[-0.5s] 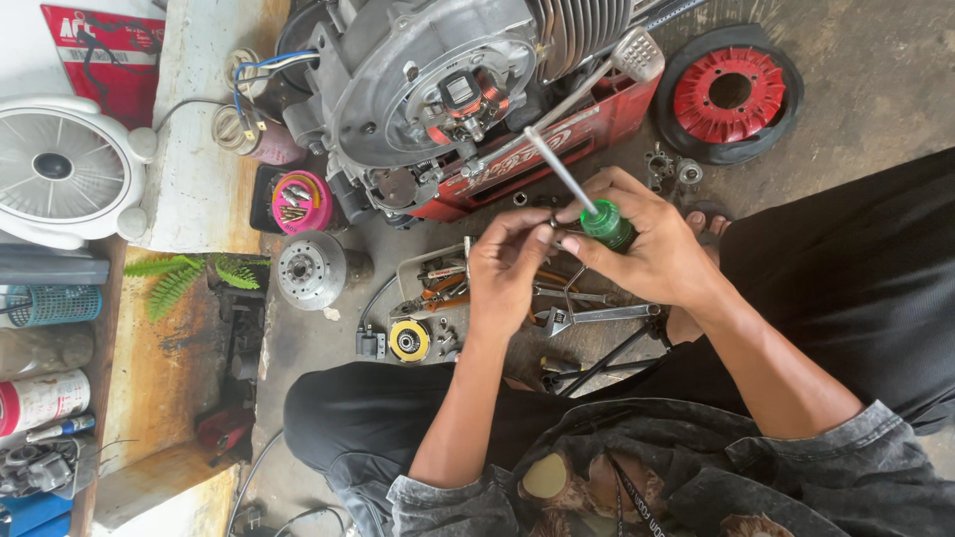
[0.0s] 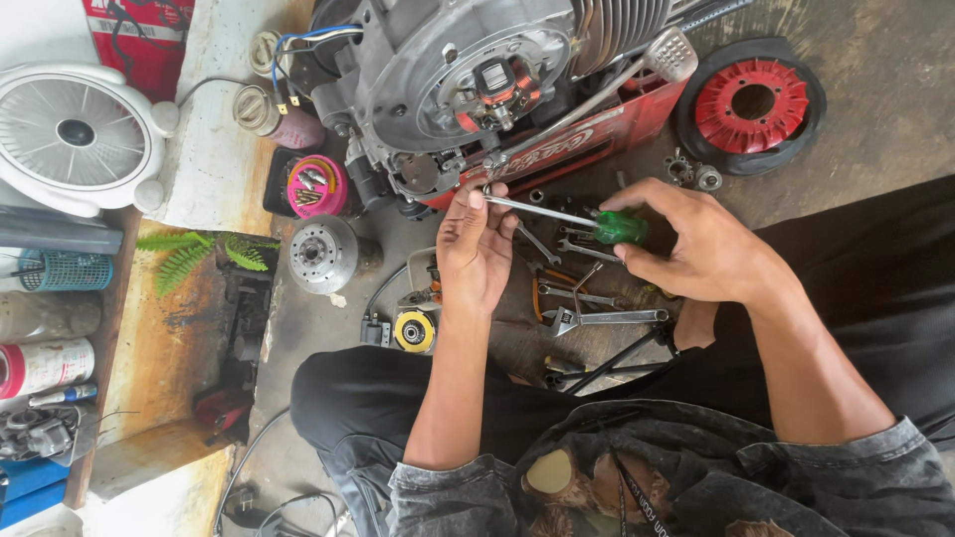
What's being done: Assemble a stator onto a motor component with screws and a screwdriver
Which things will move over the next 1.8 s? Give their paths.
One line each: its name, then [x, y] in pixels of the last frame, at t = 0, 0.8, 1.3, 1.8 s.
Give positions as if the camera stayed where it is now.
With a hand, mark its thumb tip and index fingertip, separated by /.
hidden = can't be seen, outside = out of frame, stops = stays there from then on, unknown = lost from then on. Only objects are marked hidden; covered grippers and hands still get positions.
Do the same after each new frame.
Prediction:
green-handled screwdriver: [582, 222] [595, 206] [586, 189] [574, 178]
small metal screw: [483, 195] [497, 178] [526, 126] [531, 109]
left hand: [477, 198]/[484, 182] [488, 181]/[494, 173] [524, 128]/[527, 127] [528, 112]/[533, 110]
right hand: [628, 252]/[609, 206] [633, 237]/[615, 196] [597, 229]/[606, 197] [583, 218]/[592, 194]

